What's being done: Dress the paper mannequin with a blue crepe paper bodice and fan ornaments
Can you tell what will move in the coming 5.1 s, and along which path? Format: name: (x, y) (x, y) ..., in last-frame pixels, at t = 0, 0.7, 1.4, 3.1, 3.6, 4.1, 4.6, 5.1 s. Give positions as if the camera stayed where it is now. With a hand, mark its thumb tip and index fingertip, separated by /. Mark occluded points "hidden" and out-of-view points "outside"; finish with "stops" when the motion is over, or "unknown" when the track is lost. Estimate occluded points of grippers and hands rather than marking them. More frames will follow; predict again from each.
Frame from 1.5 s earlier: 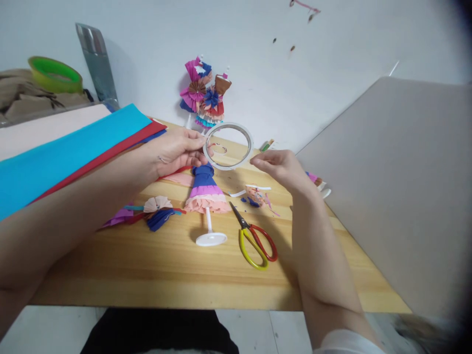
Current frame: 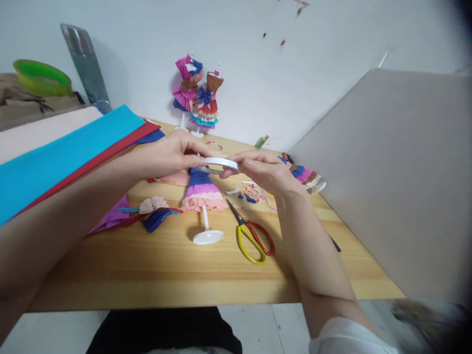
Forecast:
white tape roll: (221, 166) (222, 157) (222, 155) (223, 166) (204, 134) (218, 152) (224, 165) (235, 170)
red and yellow handled scissors: (247, 230) (247, 230) (247, 230) (247, 230) (247, 230) (244, 228) (286, 228) (266, 218)
left hand: (207, 167)/(218, 167) (215, 155)/(220, 160) (213, 153)/(216, 162) (210, 158)/(215, 165) (202, 129)/(199, 136) (212, 147)/(216, 151) (220, 160)/(224, 164) (228, 172)/(229, 175)
right hand: (239, 164)/(223, 165) (226, 162)/(216, 162) (220, 158)/(211, 153) (240, 149)/(230, 150) (238, 158)/(238, 149) (248, 235)/(245, 228) (300, 242)/(263, 214) (288, 212)/(243, 221)

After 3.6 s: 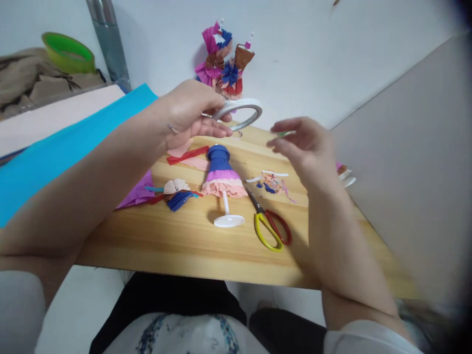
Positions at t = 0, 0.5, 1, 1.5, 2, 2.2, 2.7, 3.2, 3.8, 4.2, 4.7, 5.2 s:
white tape roll: (237, 114) (251, 134) (255, 149) (268, 155) (267, 155) (268, 154) (263, 153) (265, 147) (259, 134) (266, 156) (260, 155) (239, 147)
red and yellow handled scissors: (265, 217) (263, 215) (322, 218) (312, 206) (316, 200) (318, 199) (314, 200) (301, 206) (278, 221) (285, 225) stops
left hand: (236, 107)/(231, 116) (245, 129)/(248, 133) (251, 143)/(256, 148) (259, 157)/(261, 160) (260, 160)/(256, 158) (261, 162)/(257, 158) (254, 161)/(252, 163) (259, 161)/(252, 158) (255, 143)/(245, 141) (255, 159)/(249, 157) (246, 137)/(241, 136) (238, 120)/(231, 120)
right hand: (269, 143)/(269, 133) (267, 222)/(263, 215) (336, 232)/(289, 202) (331, 201)/(273, 207) (335, 187)/(276, 195) (336, 187)/(278, 194) (320, 190)/(273, 194) (280, 200)/(272, 203) (269, 222)/(275, 215) (288, 196)/(284, 182) (273, 160)/(273, 157) (248, 152)/(246, 146)

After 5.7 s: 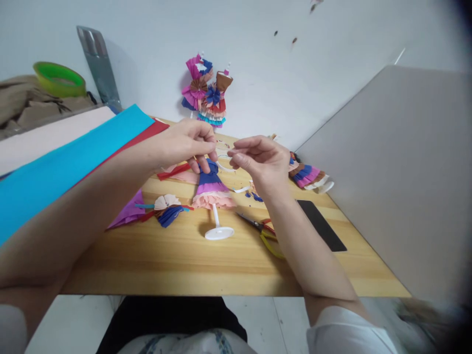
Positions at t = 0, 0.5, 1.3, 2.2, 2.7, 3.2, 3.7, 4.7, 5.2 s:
cream, brown and blue paper fan ornament: (168, 208) (168, 208) (168, 208) (173, 200) (182, 168) (180, 168) (177, 170) (201, 151) (205, 149)
thin strip of white tape: (223, 151) (230, 153) (256, 148) (220, 208) (218, 186) (202, 185) (194, 193) (211, 177) (215, 167)
left hand: (216, 154)/(213, 151) (220, 161)/(217, 170) (205, 135)/(210, 143) (169, 201)/(163, 202) (180, 170)/(180, 171) (178, 171)/(175, 171) (176, 172)/(173, 170) (212, 155)/(206, 153) (215, 155)/(210, 153)
right hand: (229, 155)/(235, 147) (242, 149)/(242, 167) (258, 141)/(259, 156) (226, 205)/(230, 212) (223, 176)/(231, 189) (210, 178)/(215, 189) (201, 186)/(204, 197) (219, 174)/(219, 182) (224, 163)/(225, 173)

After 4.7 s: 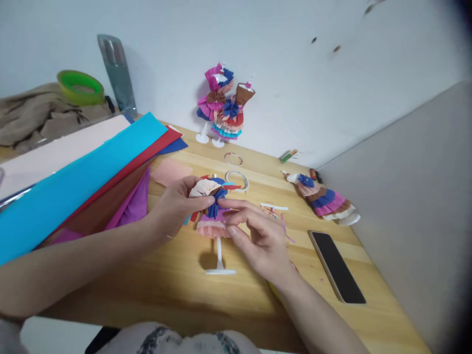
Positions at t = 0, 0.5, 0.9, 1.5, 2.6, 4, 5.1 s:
cream, brown and blue paper fan ornament: (210, 195) (215, 187) (214, 187) (213, 190) (214, 196) (213, 197) (215, 189)
thin strip of white tape: (218, 226) (224, 211) (221, 211) stops
left hand: (222, 200)/(215, 191) (225, 193)/(220, 185) (224, 193)/(220, 187) (225, 199)/(222, 191) (225, 206)/(220, 199) (220, 206)/(218, 199) (223, 193)/(224, 192)
right hand: (227, 225)/(226, 234) (233, 209)/(233, 219) (231, 209)/(232, 219) (228, 212)/(227, 221) (230, 213)/(227, 218) (228, 214)/(227, 217) (227, 210)/(228, 221)

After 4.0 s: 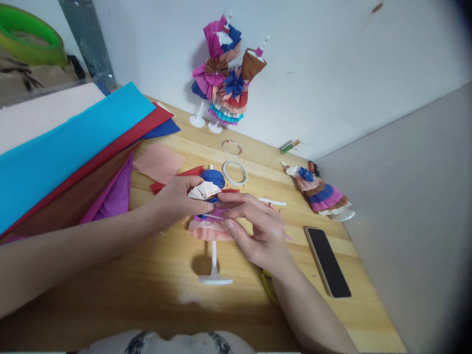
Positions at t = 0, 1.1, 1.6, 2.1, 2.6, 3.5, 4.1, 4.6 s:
cream, brown and blue paper fan ornament: (208, 198) (212, 189) (209, 188) (208, 187) (206, 187) (207, 186) (216, 198) (216, 200)
thin strip of white tape: (214, 217) (215, 217) (209, 221) (206, 226) (202, 229) (215, 224) (227, 203) hidden
left hand: (216, 209)/(214, 199) (221, 195)/(222, 193) (216, 191)/(219, 188) (216, 195)/(217, 190) (211, 193)/(209, 194) (210, 191)/(209, 194) (224, 210)/(223, 201) (225, 209)/(222, 207)
right hand: (226, 220)/(225, 224) (227, 218)/(226, 229) (220, 220)/(221, 233) (216, 223)/(216, 237) (211, 229)/(211, 239) (227, 224)/(224, 230) (225, 205)/(230, 215) (222, 203)/(228, 218)

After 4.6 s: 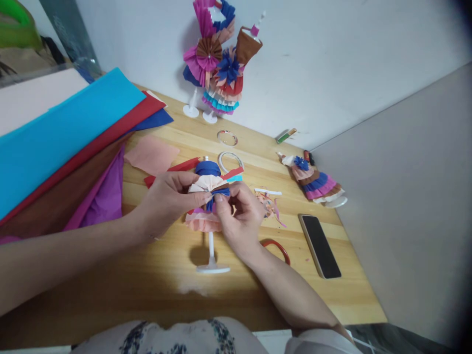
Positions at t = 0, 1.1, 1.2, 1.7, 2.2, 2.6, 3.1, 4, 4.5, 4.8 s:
left hand: (220, 199)/(217, 197) (216, 202)/(215, 184) (216, 203)/(209, 188) (219, 206)/(205, 196) (218, 207)/(212, 192) (221, 206)/(215, 188) (219, 207)/(215, 196) (216, 201)/(213, 195) (222, 202)/(210, 193) (219, 206)/(209, 197)
right hand: (217, 194)/(223, 208) (213, 196)/(209, 185) (214, 196)/(208, 188) (216, 198)/(210, 189) (221, 195)/(214, 186) (215, 197)/(210, 194) (215, 198)/(210, 188) (215, 199)/(213, 189) (219, 196)/(223, 198) (218, 198)/(222, 203)

